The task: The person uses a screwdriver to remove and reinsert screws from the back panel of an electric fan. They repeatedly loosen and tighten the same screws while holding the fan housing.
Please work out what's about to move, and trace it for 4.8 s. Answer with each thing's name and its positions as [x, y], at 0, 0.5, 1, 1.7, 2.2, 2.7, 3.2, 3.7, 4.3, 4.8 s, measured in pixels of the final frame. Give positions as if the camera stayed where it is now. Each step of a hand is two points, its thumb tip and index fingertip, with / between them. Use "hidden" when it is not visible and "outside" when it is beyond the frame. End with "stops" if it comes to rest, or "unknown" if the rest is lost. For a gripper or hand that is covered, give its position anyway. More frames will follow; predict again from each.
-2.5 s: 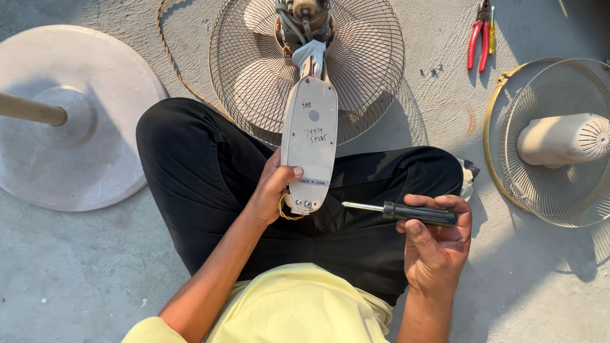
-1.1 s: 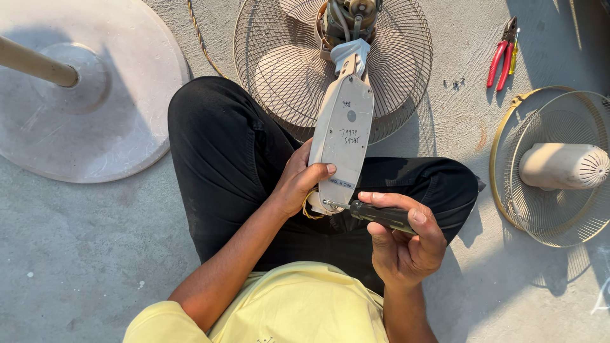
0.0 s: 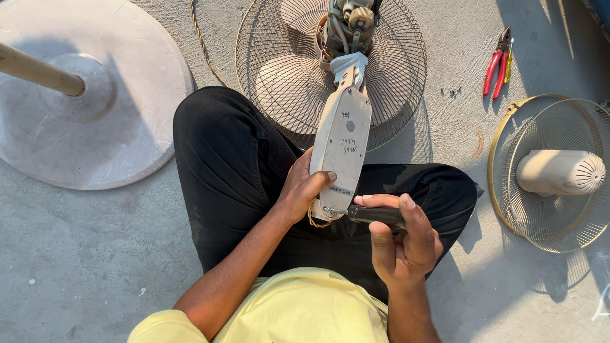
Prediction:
black-handled screwdriver: [368, 214] [368, 215] [373, 214] [361, 229] [366, 226] [371, 208] [370, 212] [370, 215] [369, 222] [370, 220]
right hand: [369, 222]/[401, 195] [372, 220]/[394, 201] [375, 227]/[404, 207] [390, 250]/[372, 220] [355, 242]/[365, 210] [356, 213]/[366, 201] [360, 222]/[370, 211] [359, 218]/[364, 212] [363, 238]/[374, 210] [360, 239]/[365, 205]

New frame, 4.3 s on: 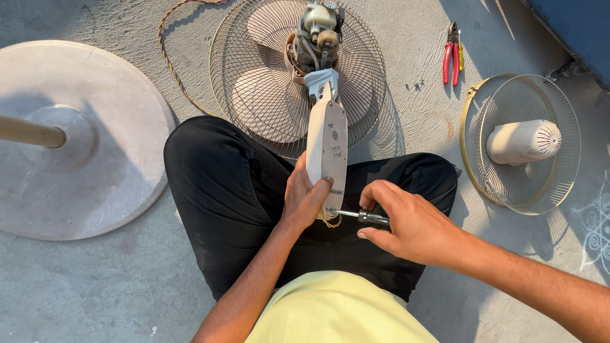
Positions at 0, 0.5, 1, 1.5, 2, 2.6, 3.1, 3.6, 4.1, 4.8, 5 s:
electric fan head with white housing: [328, 120] [329, 120] [330, 121] [331, 119] [334, 111] [336, 117] [335, 119] [333, 117] [334, 118] [340, 92] [342, 93]
black-handled screwdriver: [368, 218] [369, 217] [372, 216] [376, 215] [384, 205] [387, 187] [381, 188] [383, 177] [379, 177] [369, 172] [368, 176]
left hand: [327, 181]/[318, 151] [329, 181]/[320, 150] [330, 182]/[321, 152] [329, 180]/[318, 148] [333, 172]/[324, 142] [340, 149]/[330, 121] [338, 145]/[326, 115] [338, 147]/[324, 116] [338, 148]/[324, 117] [342, 148]/[334, 119] [341, 151]/[333, 121]
right hand: [365, 235]/[370, 206] [363, 236]/[362, 204] [367, 225]/[371, 208] [371, 224]/[373, 207] [378, 214]/[383, 194] [390, 201]/[391, 182] [375, 194]/[379, 175] [391, 185]/[389, 172] [386, 185]/[385, 175] [394, 185]/[386, 179] [384, 186]/[385, 176]

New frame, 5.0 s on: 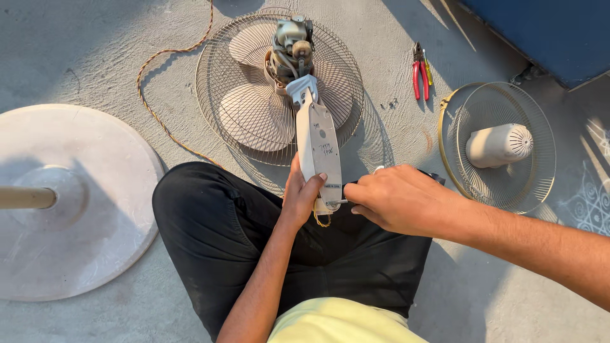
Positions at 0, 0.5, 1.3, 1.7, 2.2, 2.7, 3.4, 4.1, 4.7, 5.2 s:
electric fan head with white housing: [315, 120] [313, 122] [322, 122] [318, 120] [317, 120] [315, 122] [315, 120] [321, 120] [317, 110] [320, 100]
black-handled screwdriver: [347, 201] [350, 201] [369, 196] [349, 202] [354, 206] [350, 206] [362, 202] [367, 198] [356, 165] [349, 166]
left hand: [320, 176]/[310, 146] [321, 179]/[312, 150] [325, 178]/[315, 148] [325, 178]/[315, 149] [324, 179]/[313, 150] [320, 179]/[313, 150] [321, 178]/[312, 147] [328, 179]/[318, 148] [322, 168]/[314, 138] [327, 157]/[319, 128]
right hand: [364, 209]/[363, 198] [376, 213]/[377, 209] [362, 209]/[365, 198] [356, 216]/[362, 207] [370, 220]/[364, 199] [366, 221]/[361, 204] [357, 205]/[361, 198] [359, 211]/[361, 189] [344, 163]/[346, 155] [337, 162]/[331, 154]

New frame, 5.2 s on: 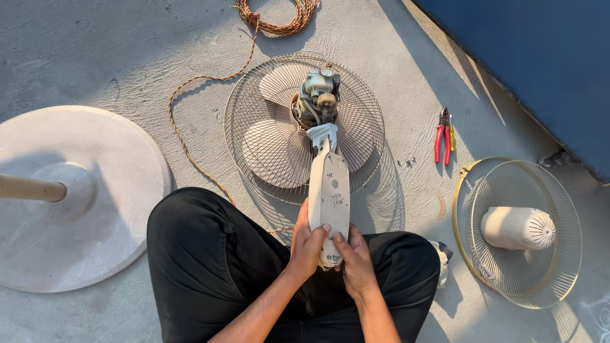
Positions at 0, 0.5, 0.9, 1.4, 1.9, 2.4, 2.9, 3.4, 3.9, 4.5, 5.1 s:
electric fan head with white housing: [329, 170] [332, 121] [333, 101] [336, 108] stops
black-handled screwdriver: [349, 238] [356, 193] [358, 160] [395, 146] [403, 158] [408, 176] [383, 170] [381, 169] [377, 168] stops
left hand: [324, 228]/[323, 196] [337, 162]/[332, 153] [333, 148]/[333, 145] [337, 149]/[335, 146] [346, 154]/[340, 150] [335, 152]/[340, 151] [336, 150]/[339, 147] [336, 150]/[336, 149] [339, 153]/[339, 149] [339, 153]/[337, 150] [338, 152]/[334, 150]
right hand: [336, 233]/[334, 222] [350, 169]/[346, 175] [351, 153]/[345, 153] [394, 158]/[397, 144] [405, 170]/[419, 159] [411, 180]/[443, 161] [383, 175]/[410, 153] [380, 169]/[398, 157] [374, 168]/[391, 154] [377, 168]/[391, 154] [385, 183]/[388, 165]

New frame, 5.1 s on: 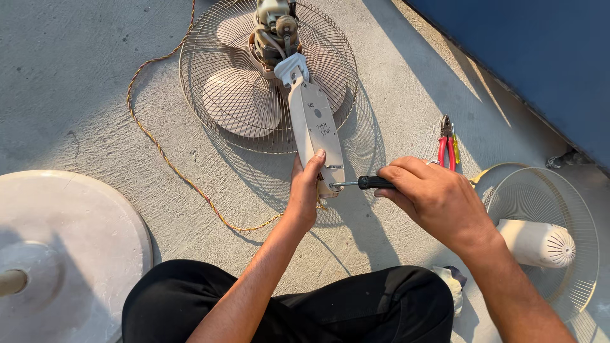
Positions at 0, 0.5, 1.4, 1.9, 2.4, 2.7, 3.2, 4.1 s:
black-handled screwdriver: [370, 182] [362, 184] [363, 178] [356, 187] [354, 189] [364, 187] [360, 186] [345, 181]
left hand: [319, 154]/[315, 148] [318, 156]/[314, 146] [318, 158]/[317, 151] [318, 159]/[317, 148] [318, 157]/[318, 150] [320, 156]/[322, 151] [317, 156]/[331, 151] [302, 148]/[335, 152]
right hand: [382, 197]/[384, 173] [357, 196]/[367, 181] [360, 195]/[371, 177] [347, 193]/[355, 185] [355, 202]/[355, 185] [366, 202]/[367, 181] [346, 195]/[352, 190] [366, 195]/[352, 183]

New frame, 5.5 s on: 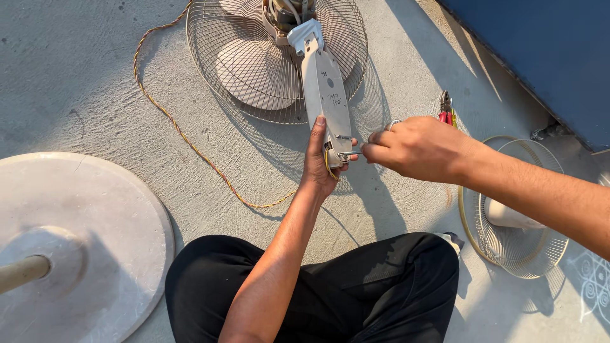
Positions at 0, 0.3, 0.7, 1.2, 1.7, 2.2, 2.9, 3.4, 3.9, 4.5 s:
electric fan head with white housing: [321, 71] [323, 74] [324, 74] [324, 75] [329, 73] [325, 73] [323, 78] [331, 79] stops
black-handled screwdriver: [365, 151] [368, 150] [363, 156] [363, 155] [375, 156] [368, 156] [371, 162] [370, 163] [361, 161] [363, 156]
left hand: [319, 121]/[345, 128] [321, 122]/[347, 134] [323, 123]/[345, 129] [322, 122]/[347, 130] [327, 123]/[343, 129] [326, 123]/[346, 131] [324, 124]/[346, 133] [329, 128]/[346, 139] [327, 123]/[345, 136] [325, 121]/[347, 135]
right hand: [379, 161]/[372, 150] [364, 161]/[371, 153] [376, 169]/[369, 159] [383, 157]/[365, 147] [362, 168]/[367, 159] [378, 170]/[376, 158] [376, 176]/[375, 162] [363, 169]/[367, 154] [373, 174]/[368, 164] [383, 168]/[370, 159]

